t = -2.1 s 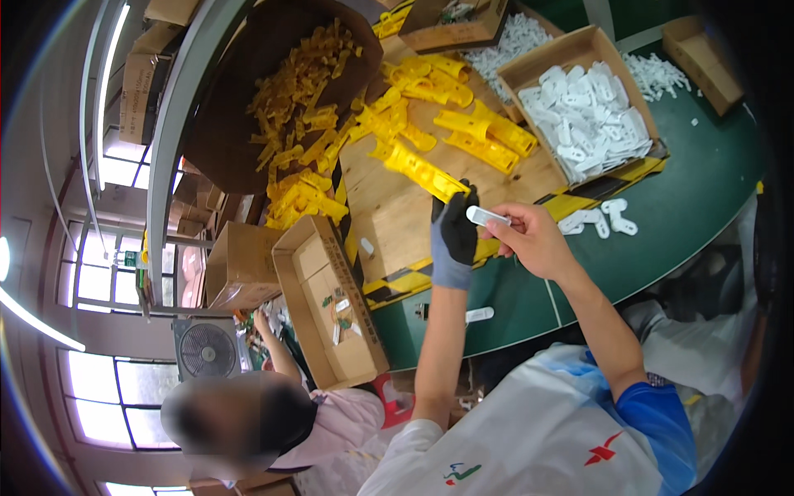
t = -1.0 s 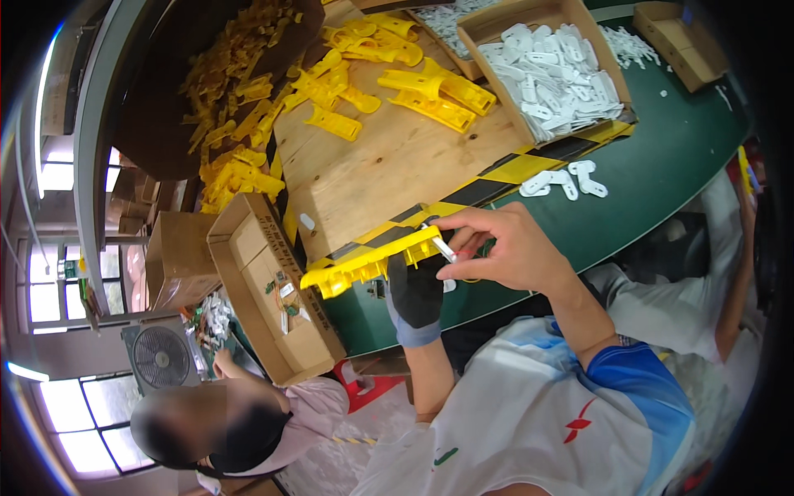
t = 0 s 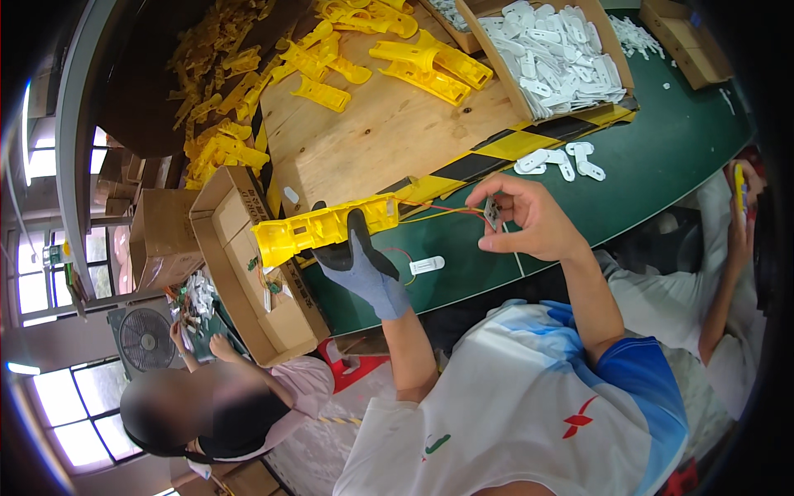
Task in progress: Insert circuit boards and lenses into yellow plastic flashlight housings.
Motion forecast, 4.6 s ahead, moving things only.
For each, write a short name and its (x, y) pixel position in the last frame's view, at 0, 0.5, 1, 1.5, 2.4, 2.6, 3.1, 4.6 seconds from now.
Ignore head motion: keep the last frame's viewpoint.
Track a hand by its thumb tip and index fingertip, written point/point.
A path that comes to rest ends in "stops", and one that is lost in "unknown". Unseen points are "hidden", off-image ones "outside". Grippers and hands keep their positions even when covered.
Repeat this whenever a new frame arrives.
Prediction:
yellow flashlight housing: (326, 228) (323, 225) (402, 210) (396, 222) (398, 227) (402, 229) (430, 228) (461, 232)
wired circuit board with white light strip: (493, 215) (488, 196) (472, 211) (451, 216) (443, 212) (445, 215) (429, 210) (455, 208)
left hand: (352, 217)/(319, 211) (346, 219)/(309, 209) (429, 229)/(415, 202) (442, 229)/(416, 204) (433, 236)/(403, 215) (438, 242)/(407, 220) (408, 225)/(432, 210) (446, 212)/(447, 188)
right hand: (485, 241)/(474, 205) (487, 218)/(482, 185) (476, 228)/(472, 202) (428, 199)/(453, 204) (456, 214)/(453, 208) (460, 214)/(457, 206) (443, 207)/(440, 201) (540, 164)/(535, 152)

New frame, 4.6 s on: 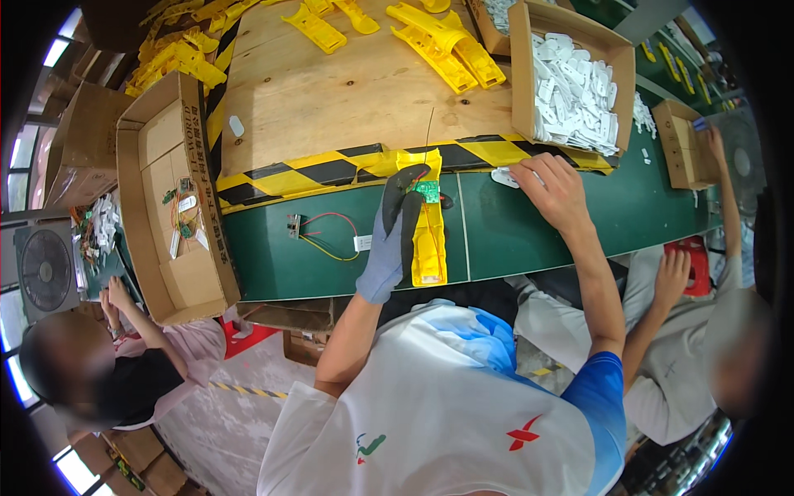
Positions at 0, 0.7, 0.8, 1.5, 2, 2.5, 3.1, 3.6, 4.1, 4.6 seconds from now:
yellow flashlight housing: (426, 219) (420, 199) (414, 203) (401, 217) (410, 211) (434, 212) (482, 218) (622, 206) (694, 269) (694, 269)
wired circuit board with white light strip: (427, 192) (426, 184) (424, 186) (421, 192) (429, 192) (432, 196) (486, 210) (624, 205) (645, 213) hidden
small white plastic piece: (505, 177) (441, 180) (439, 181) (441, 190) (442, 192) (443, 198) hidden hidden hidden hidden
wired circuit board with white light strip: (295, 226) (295, 226) (295, 226) (295, 226) (295, 226) (295, 226) (295, 226) (308, 233) (518, 227) (461, 225)
yellow flashlight housing: (437, 60) (437, 60) (437, 60) (437, 60) (437, 60) (437, 60) (437, 60) (437, 60) (437, 60) (389, 76)
left hand: (419, 194)/(422, 170) (428, 196)/(421, 174) (427, 196)/(420, 175) (431, 197)/(421, 177) (435, 201)/(425, 183) (431, 208)/(427, 190) (481, 251)/(477, 212) (385, 297)/(384, 264) (502, 192)/(495, 165) (410, 86)/(404, 86)
right hand: (519, 179)/(520, 167) (449, 192)/(448, 182) (448, 193)/(447, 183) (448, 208)/(445, 170) (448, 216)/(443, 181) (445, 216)/(441, 188) (480, 255)/(497, 193) (617, 217)/(638, 205) (516, 236)/(509, 237) (479, 216)/(480, 227)

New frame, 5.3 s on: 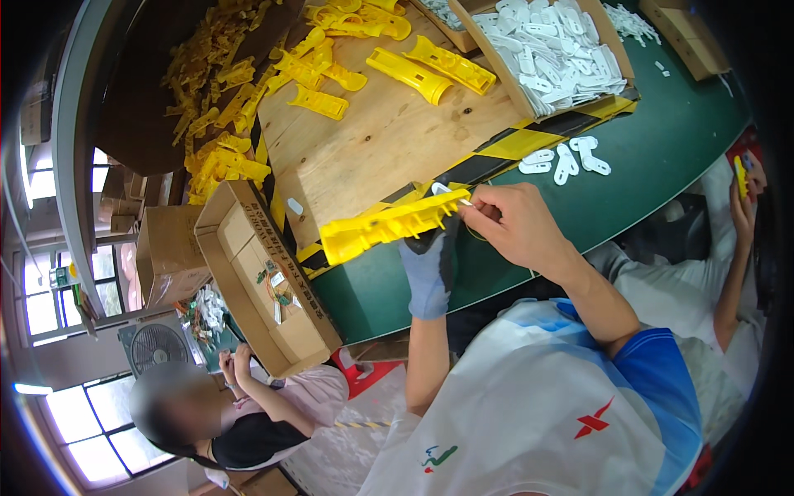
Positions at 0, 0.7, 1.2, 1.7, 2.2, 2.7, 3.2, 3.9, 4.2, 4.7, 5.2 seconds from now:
wired circuit board with white light strip: (471, 208) (494, 223) (509, 239) (487, 259) (453, 207) (458, 210) (449, 197) (451, 200) (446, 207) (451, 202) (453, 202)
yellow flashlight housing: (395, 223) (416, 199) (363, 192) (381, 191) (441, 208) (449, 209) (452, 211) (460, 216) (451, 222) (462, 222) (466, 222)
small white plastic piece: (535, 167) (535, 167) (535, 167) (535, 167) (535, 167) (535, 167) (535, 167) (535, 167) (532, 193) (526, 233) (526, 249)
left hand: (448, 216)/(434, 195) (445, 209)/(416, 193) (386, 207)/(368, 195) (390, 202)/(382, 189) (446, 217)/(433, 193) (447, 214)/(447, 204) (442, 219)/(442, 198) (451, 218)/(443, 200) (436, 214)/(443, 207) (442, 209)/(436, 186) (455, 204)/(453, 189)
right hand: (467, 215)/(484, 219) (483, 210)/(497, 217) (513, 258)/(501, 220) (497, 270)/(486, 242) (445, 197)/(466, 210) (468, 204)/(466, 200) (463, 191)/(459, 185) (466, 198)/(465, 191) (510, 183)/(519, 178) (539, 256)/(526, 236) (527, 255)/(521, 251)

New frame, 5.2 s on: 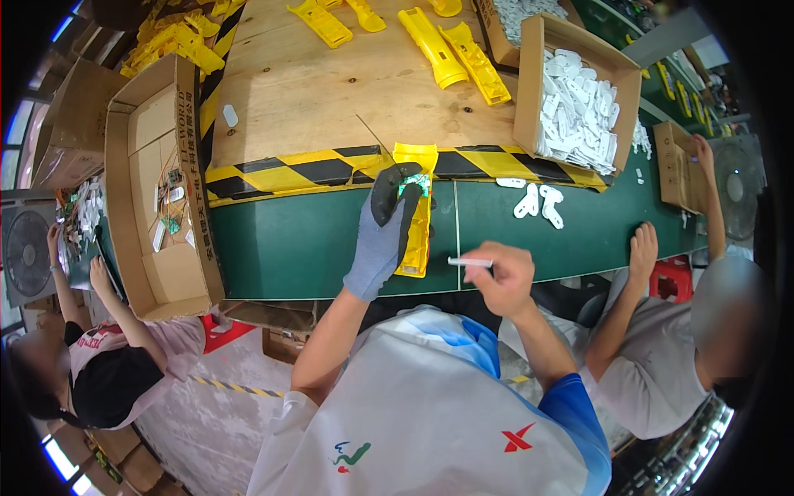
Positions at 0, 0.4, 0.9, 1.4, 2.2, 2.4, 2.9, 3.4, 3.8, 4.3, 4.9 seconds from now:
wired circuit board with white light strip: (417, 186) (425, 190) (430, 194) (427, 197) (463, 220) (591, 233) (626, 220) stops
yellow flashlight housing: (414, 211) (421, 212) (427, 211) (423, 213) (464, 225) (583, 234) (619, 233) stops
small white plastic piece: (470, 262) (451, 207) (445, 194) (438, 199) hidden hidden hidden hidden hidden hidden hidden
yellow flashlight housing: (433, 47) (433, 47) (433, 47) (433, 47) (433, 47) (433, 47) (413, 78) (402, 100) (384, 88) (381, 88) (466, 121)
bunch of wired circuit boards: (171, 207) (171, 207) (171, 207) (171, 207) (171, 207) (171, 207) (171, 207) (171, 207) (191, 185) (97, 151) (352, 159)
left hand: (418, 189)/(417, 173) (419, 192)/(419, 176) (426, 205)/(418, 181) (428, 215)/(420, 189) (452, 257)/(456, 220) (476, 280)/(495, 227) (446, 133)/(445, 81) (352, 204)/(337, 146) (193, 208)/(173, 161) (119, 171)/(105, 154) (350, 185)/(327, 109)
right hand: (467, 268)/(463, 261) (441, 203)/(444, 212) (435, 211)/(439, 181) (438, 214)/(435, 187) (461, 260)/(481, 201) (572, 260)/(594, 225) (604, 228)/(609, 220) (442, 162)/(454, 122) (395, 142)/(398, 102) (398, 139)/(402, 103) (493, 175)/(497, 136)

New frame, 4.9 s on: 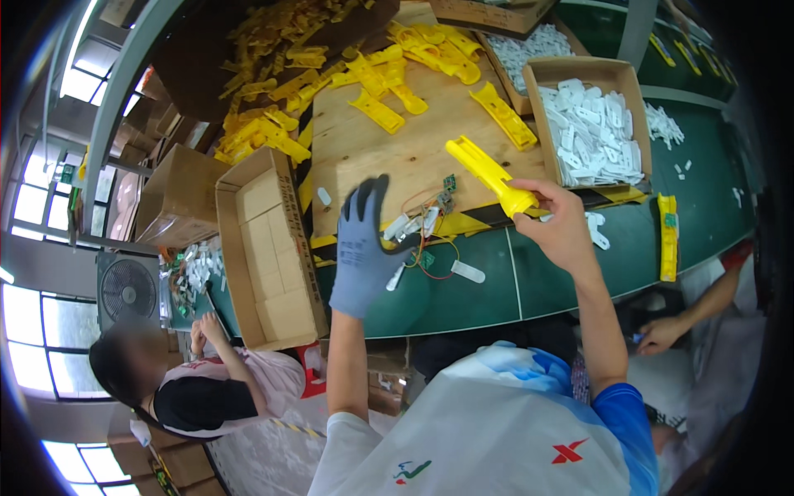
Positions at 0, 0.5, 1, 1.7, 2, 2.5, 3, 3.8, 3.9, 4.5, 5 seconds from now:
yellow flashlight housing: (490, 175) (491, 247) (348, 236) (387, 266) (384, 257) (434, 266) (418, 255) (392, 260) (437, 254) (447, 250) (472, 227)
wired circuit board with white light strip: (447, 264) (447, 264) (454, 262) (490, 230) (453, 273) (456, 262) (490, 272) (478, 249) (474, 255) (478, 251) (501, 240)
left hand: (417, 241)/(391, 187) (469, 257)/(476, 227) (349, 273)/(366, 237) (399, 278)/(396, 262) (410, 259)/(390, 248) (451, 268)/(445, 256) (444, 258)/(422, 247) (421, 267)/(392, 251) (450, 271)/(425, 245) (466, 257)/(448, 234) (490, 249)/(473, 222)
right hand: (523, 212)/(520, 179) (516, 250)/(516, 228) (482, 278)/(484, 256) (485, 215)/(478, 199) (451, 276)/(453, 267) (469, 266)/(466, 239) (505, 252)/(512, 259) (480, 258)/(486, 255) (474, 255)/(480, 255) (488, 255)/(485, 246) (509, 249)/(503, 239)

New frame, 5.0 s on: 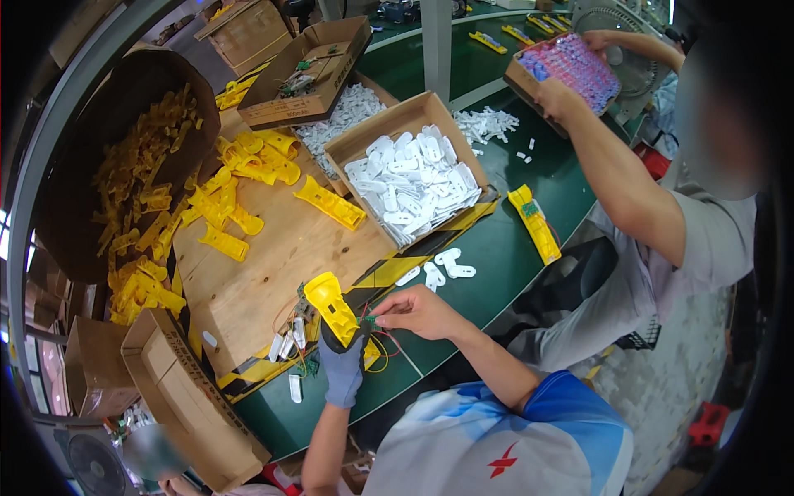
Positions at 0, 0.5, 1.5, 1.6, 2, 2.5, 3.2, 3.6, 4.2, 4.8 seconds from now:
yellow flashlight housing: (340, 319) (365, 298) (371, 299) (372, 300) (368, 308) (362, 316) (361, 317) (364, 316) (376, 327) (378, 325)
wired circuit board with white light strip: (367, 321) (373, 290) (369, 286) (369, 285) (365, 292) (361, 298) (356, 298) (355, 300) (373, 311) (375, 306)
small white plastic piece: (462, 270) (462, 270) (462, 270) (462, 270) (462, 270) (462, 270) (462, 270) (462, 270) (462, 270) (437, 287)
left hand: (366, 329)/(341, 313) (349, 299)/(356, 281) (353, 301)/(366, 287) (354, 301)/(366, 287) (358, 299)/(366, 298) (349, 300)/(359, 293) (345, 301)/(358, 294) (347, 304)/(357, 294) (361, 310)/(369, 296) (367, 309)/(374, 295)
right hand: (381, 323)/(372, 316) (385, 288)/(379, 280) (379, 284)/(375, 273) (380, 283)/(376, 273) (374, 291)/(370, 273) (366, 295)/(366, 261) (358, 295)/(357, 268) (357, 298)/(354, 278) (409, 286)/(407, 271) (431, 287)/(431, 280)

